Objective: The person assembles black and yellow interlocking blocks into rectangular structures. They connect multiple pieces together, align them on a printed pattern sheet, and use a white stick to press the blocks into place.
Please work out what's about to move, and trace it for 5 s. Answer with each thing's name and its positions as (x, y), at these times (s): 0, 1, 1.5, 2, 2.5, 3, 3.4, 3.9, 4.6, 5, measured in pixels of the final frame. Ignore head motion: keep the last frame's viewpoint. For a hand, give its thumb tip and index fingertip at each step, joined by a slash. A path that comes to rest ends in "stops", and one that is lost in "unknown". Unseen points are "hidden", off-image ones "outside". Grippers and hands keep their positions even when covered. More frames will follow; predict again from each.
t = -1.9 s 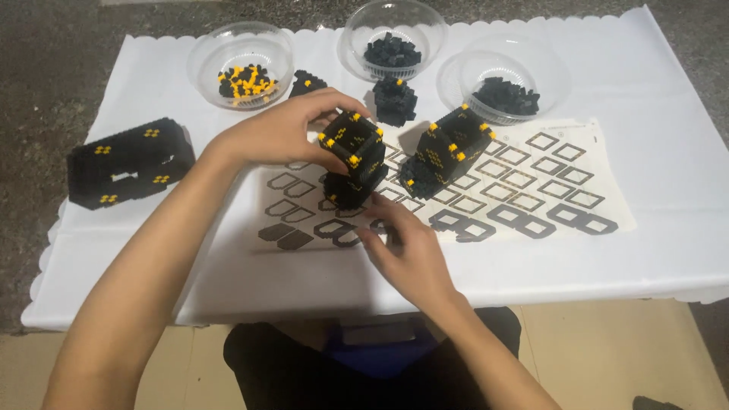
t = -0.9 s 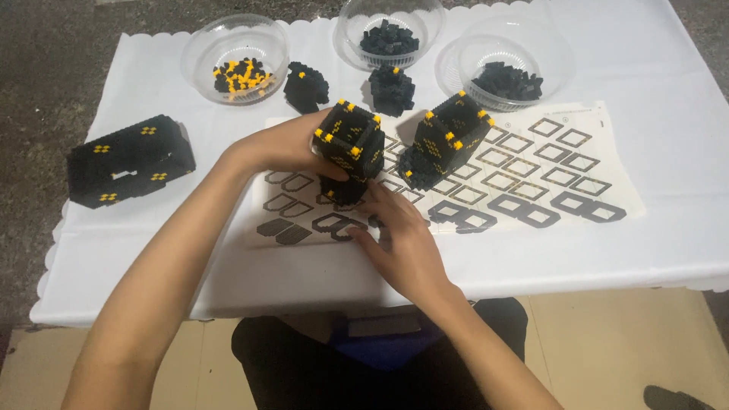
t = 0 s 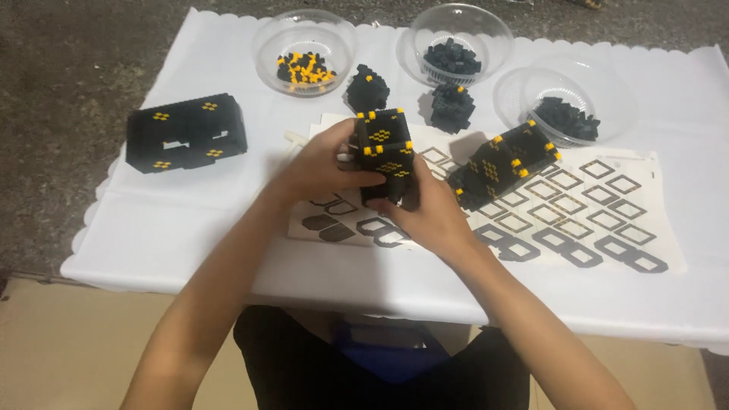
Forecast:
black and yellow hollow block box: (384, 150) (363, 149) (375, 146) (378, 148) (369, 146) (371, 149) (372, 150) (373, 149) (378, 139) (388, 136)
black foot-shaped block base: (390, 197) (386, 190) (388, 186) (392, 184) (389, 182) (392, 181) (385, 184) (393, 181) (386, 178) (394, 178)
left hand: (383, 184)/(377, 136) (370, 175)/(378, 112) (384, 171)/(377, 116) (368, 181)/(382, 115) (363, 180)/(376, 118) (362, 183)/(379, 120) (357, 187)/(379, 112) (348, 192)/(366, 109) (358, 186)/(372, 126) (385, 187)/(379, 124)
right hand: (369, 207)/(396, 156) (373, 214)/(391, 132) (384, 204)/(404, 126) (387, 198)/(396, 140) (391, 197)/(394, 142) (387, 197)/(394, 142) (381, 181)/(399, 127) (381, 203)/(402, 134) (390, 183)/(393, 135) (405, 183)/(400, 133)

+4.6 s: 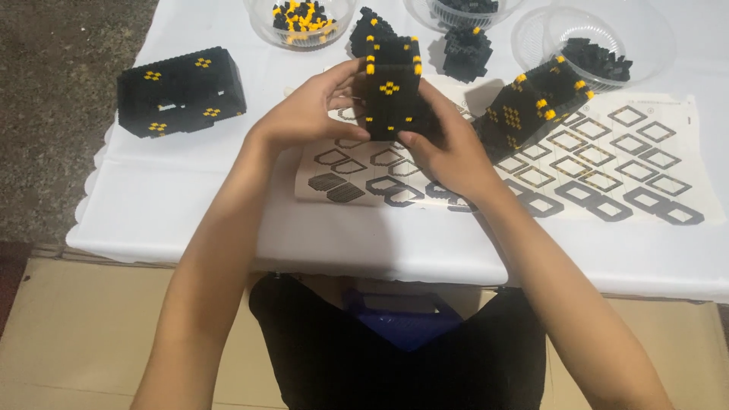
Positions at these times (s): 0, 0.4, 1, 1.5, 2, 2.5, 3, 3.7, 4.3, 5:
black and yellow hollow block box: (392, 82) (402, 78) (416, 81) (395, 88) (391, 90) (367, 67) (358, 73) (363, 63) stops
black foot-shaped block base: (401, 126) (411, 126) (409, 135) (398, 141) (401, 142) (398, 138) (401, 133) stops
black and yellow hollow block box: (539, 101) (539, 101) (539, 101) (539, 101) (539, 101) (539, 101) (539, 101) (552, 108) (566, 96) (604, 80)
black foot-shaped block base: (490, 137) (490, 137) (490, 137) (490, 137) (490, 137) (490, 137) (490, 137) (479, 140) (484, 135) (490, 111)
left hand: (371, 137)/(384, 68) (401, 136)/(391, 66) (376, 107)/(383, 60) (381, 115)/(397, 76) (377, 101)/(397, 73) (358, 96)/(366, 60) (355, 101)/(335, 58) (508, 89)/(469, 78) (498, 71)/(495, 70) (462, 73)/(491, 54)
right hand: (405, 132)/(408, 78) (422, 131)/(415, 75) (402, 142)/(416, 81) (392, 150)/(406, 85) (392, 154)/(403, 89) (386, 170)/(411, 86) (481, 164)/(497, 152) (513, 130)/(542, 104) (494, 94)/(532, 88) (531, 118)/(595, 87)

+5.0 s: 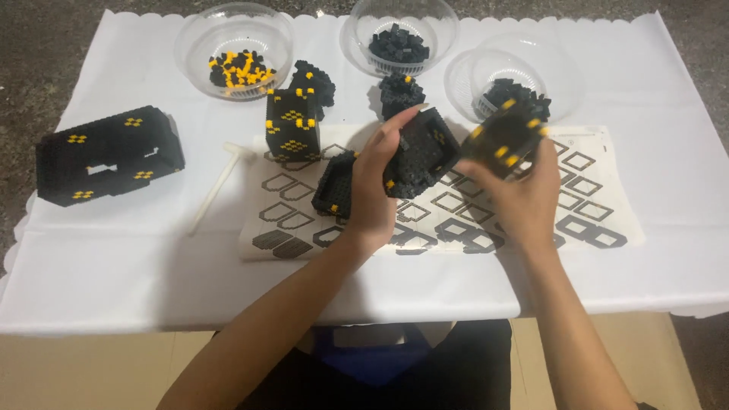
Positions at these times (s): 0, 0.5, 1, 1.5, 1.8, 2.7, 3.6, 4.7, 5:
black foot-shaped block base: (421, 154) (422, 157) (436, 172) (433, 161) (444, 169) (418, 146) (421, 156) (414, 170) (412, 163)
left hand: (386, 127)/(414, 105) (378, 131)/(428, 111) (442, 182)/(453, 130) (408, 175)/(439, 117) (420, 187)/(450, 128) (398, 152)/(415, 106) (400, 161)/(425, 113) (400, 132)/(443, 135) (379, 103)/(445, 136)
right hand: (457, 161)/(510, 130) (510, 166)/(549, 120) (475, 161)/(476, 157) (477, 177)/(484, 154) (446, 187)/(457, 170) (422, 166)/(445, 141) (426, 190)/(452, 150) (442, 205)/(449, 173) (443, 188)/(447, 153)

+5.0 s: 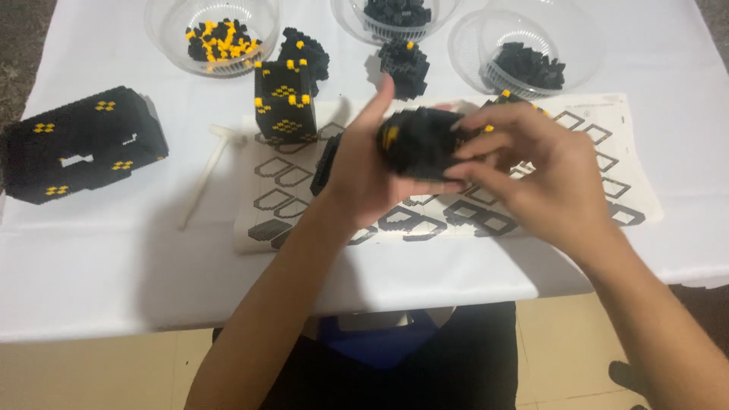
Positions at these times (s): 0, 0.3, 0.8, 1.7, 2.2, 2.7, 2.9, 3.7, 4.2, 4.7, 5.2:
black and yellow hollow block box: (510, 107) (510, 107) (510, 107) (510, 107) (510, 107) (510, 107) (510, 107) (510, 107) (522, 133) (577, 143) (542, 151)
black foot-shaped block base: (424, 143) (432, 120) (428, 131) (413, 132) (419, 142) (409, 129) (425, 138) (432, 184) stops
thin black block frame: hidden hidden hidden hidden (448, 139) (485, 91) (534, 95) (533, 111) (473, 87) (500, 167) (486, 155)
left hand: (385, 76)/(459, 111) (441, 121)/(445, 93) (439, 117)/(440, 111) (403, 76)/(439, 138) (417, 83)/(429, 140) (415, 86)/(423, 129) (418, 101)/(422, 108) (507, 147)/(531, 54) (470, 129)/(470, 58) (494, 199)/(516, 114) (507, 175)/(514, 118)
right hand: (459, 171)/(465, 131) (457, 154)/(462, 114) (457, 171)/(463, 114) (444, 179)/(459, 131) (448, 170)/(451, 115) (481, 141)/(513, 73) (532, 145)/(560, 81) (562, 143)/(544, 134) (514, 163)/(547, 98) (574, 173)/(600, 115) (541, 179)/(558, 125)

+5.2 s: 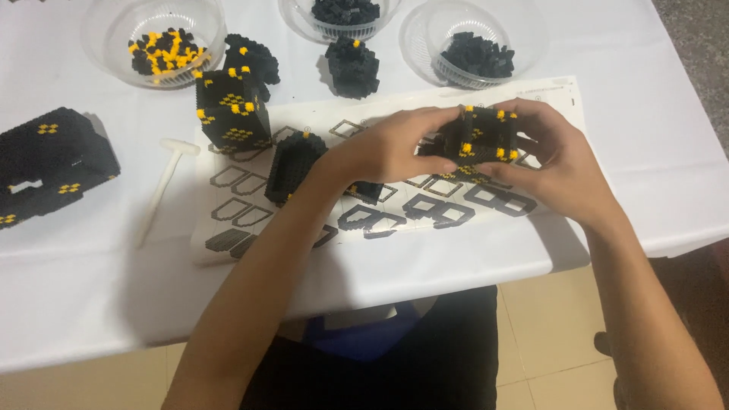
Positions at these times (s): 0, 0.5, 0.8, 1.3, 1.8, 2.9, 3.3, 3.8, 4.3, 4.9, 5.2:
black and yellow hollow block box: (480, 141) (469, 136) (468, 137) (471, 138) (471, 137) (473, 139) (464, 134) (468, 132) (467, 107) (466, 124) (465, 125)
thin black block frame: (432, 148) hidden hidden hidden (424, 144) hidden hidden (446, 169) stops
left hand: (451, 167)/(457, 109) (452, 162)/(459, 121) (447, 168)/(440, 125) (450, 168)/(446, 122) (450, 165)/(448, 124) (452, 170)/(444, 125) (428, 168)/(455, 118) (449, 163)/(477, 83) (458, 140)/(462, 69) (445, 163)/(455, 91) (443, 165)/(452, 91)
right hand: (483, 168)/(494, 114) (470, 163)/(480, 106) (468, 166)/(472, 110) (469, 185)/(476, 96) (462, 183)/(467, 116) (463, 185)/(465, 127) (468, 170)/(477, 102) (460, 183)/(478, 118) (456, 176)/(484, 81) (461, 175)/(465, 116) (461, 174)/(464, 118)

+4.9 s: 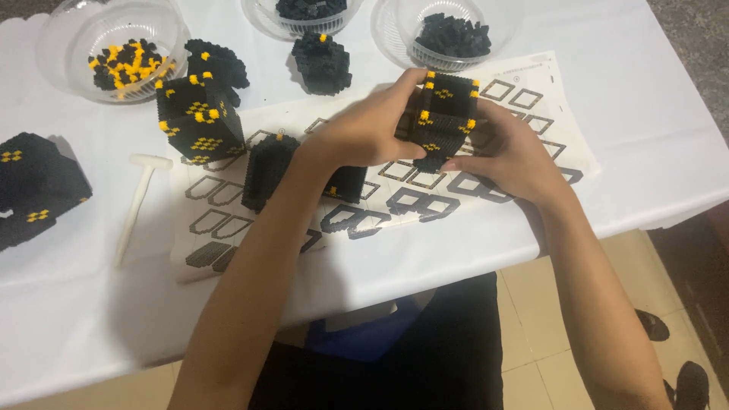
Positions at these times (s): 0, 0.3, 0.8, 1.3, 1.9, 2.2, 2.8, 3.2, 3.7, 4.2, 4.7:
black and yellow hollow block box: (444, 114) (443, 115) (319, 30) (159, 205) (170, 209) (170, 209) (170, 209) (170, 209) (135, 209) (108, 215) (135, 233)
black foot-shaped block base: (345, 183) (345, 183) (345, 183) (345, 183) (345, 183) (350, 156) (376, 157) (360, 161) stops
thin black block frame: (431, 163) (431, 163) (425, 144) (419, 148) (412, 142) (431, 133) (428, 148) (424, 154) (384, 197) (379, 196) (409, 184)
left hand: (425, 156)/(429, 80) (423, 159)/(426, 80) (324, 87)/outside (190, 250)/(112, 193) (201, 239)/(94, 207) (387, 189)/(326, 123) (370, 191)/(378, 140) (188, 224)/(120, 177) (153, 242)/(117, 173) (125, 250)/(94, 178) (187, 166)/(171, 64)
right hand: (443, 167)/(442, 105) (443, 165)/(441, 107) (444, 171)/(442, 113) (446, 171)/(444, 114) (442, 154)/(438, 99) (451, 143)/(453, 95) (455, 146)/(450, 115) (450, 153)/(445, 150) (398, 175)/(387, 183) (402, 158)/(393, 177) (436, 145)/(425, 163)

